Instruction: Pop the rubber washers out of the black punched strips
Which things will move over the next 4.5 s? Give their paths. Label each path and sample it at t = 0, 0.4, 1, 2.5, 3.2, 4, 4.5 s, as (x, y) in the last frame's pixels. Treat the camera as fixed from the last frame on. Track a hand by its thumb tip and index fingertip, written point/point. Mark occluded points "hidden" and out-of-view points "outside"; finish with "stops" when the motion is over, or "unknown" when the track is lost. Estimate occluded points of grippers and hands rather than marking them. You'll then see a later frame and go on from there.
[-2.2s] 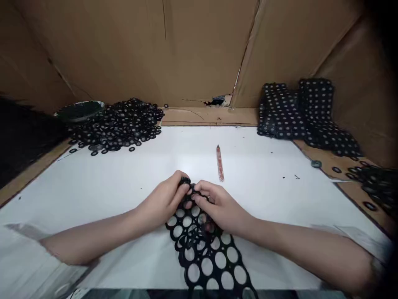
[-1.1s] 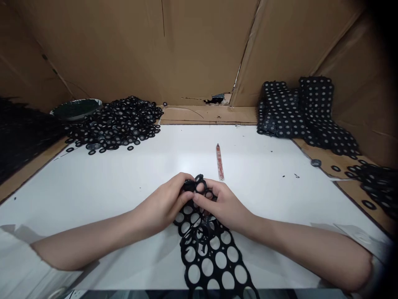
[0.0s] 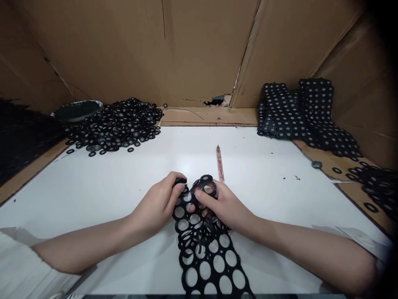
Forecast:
black punched rubber strip: (203, 241) (201, 240) (202, 241) (203, 247) (202, 238) (205, 232) (201, 220)
handful of black rubber washers: (180, 181) (158, 156) (185, 181) (158, 150) (173, 178) (148, 156) (166, 204)
left hand: (184, 185)/(187, 183) (160, 159)/(164, 155) (194, 190)/(194, 181) (159, 152)/(165, 152) (175, 180)/(178, 177) (151, 148)/(158, 161) (171, 212)/(171, 207)
right hand: (194, 190)/(195, 194) (194, 193)/(195, 200) (192, 197)/(192, 199) (197, 194)/(196, 211) (202, 185)/(195, 189) (212, 176)/(203, 179) (212, 170)/(204, 173)

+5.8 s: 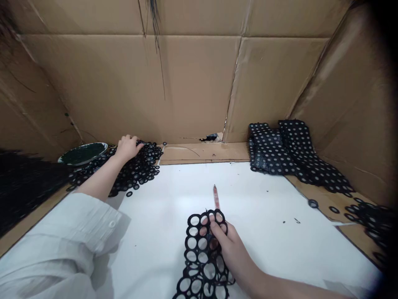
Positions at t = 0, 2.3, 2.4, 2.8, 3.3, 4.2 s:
black punched rubber strip: (205, 259) outside outside outside outside outside
right hand: (211, 216)/(202, 221) outside outside outside unknown

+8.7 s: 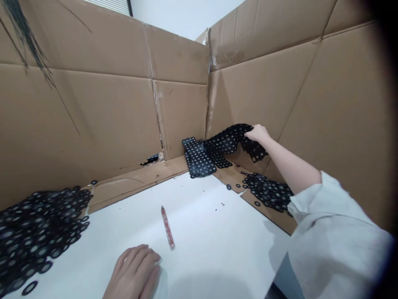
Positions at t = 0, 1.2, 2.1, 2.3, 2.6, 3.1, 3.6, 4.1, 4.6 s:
stack of black washer strips: (233, 138) (135, 186) (151, 187) (152, 188) (151, 187) (156, 189) (148, 188) (144, 195) (144, 194)
left hand: (156, 273)/(160, 264) (110, 217)/(108, 199) (129, 191)/(122, 190) (125, 188)/(120, 190) unknown
right hand: (245, 135)/(249, 132) (160, 172)/(153, 161) (173, 178)/(178, 169) (171, 173)/(183, 169) (172, 172)/(182, 166) (180, 172)/(183, 165) (175, 165)/(176, 165) (166, 172)/(167, 170) (166, 174)/(167, 169)

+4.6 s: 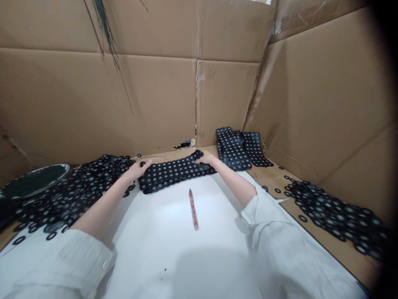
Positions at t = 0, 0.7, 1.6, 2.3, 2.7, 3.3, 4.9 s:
stack of black washer strips: (175, 173) (180, 174) (178, 174) (180, 185) (177, 181) (179, 186) (176, 168)
left hand: (152, 165)/(150, 165) (149, 184)/(156, 174) (148, 182)/(149, 174) (153, 198)/(149, 188) (152, 201)/(147, 196) (154, 215)/(156, 204) (153, 165)/(149, 167)
right hand: (196, 159)/(198, 155) (208, 172)/(203, 158) (208, 168)/(212, 164) (212, 177)/(215, 169) (208, 169)/(212, 163) (207, 176)/(197, 162) (196, 152)/(202, 150)

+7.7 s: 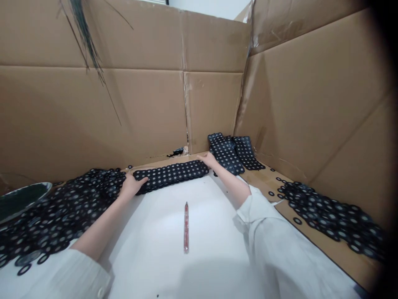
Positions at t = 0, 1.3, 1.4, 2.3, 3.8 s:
stack of black washer strips: (225, 154) (219, 154) (220, 151) (167, 138) (163, 198)
left hand: (148, 177)/(136, 172) (142, 190)/(138, 185) (142, 190)/(138, 184) (122, 177)/(175, 176) (142, 222)/(111, 196)

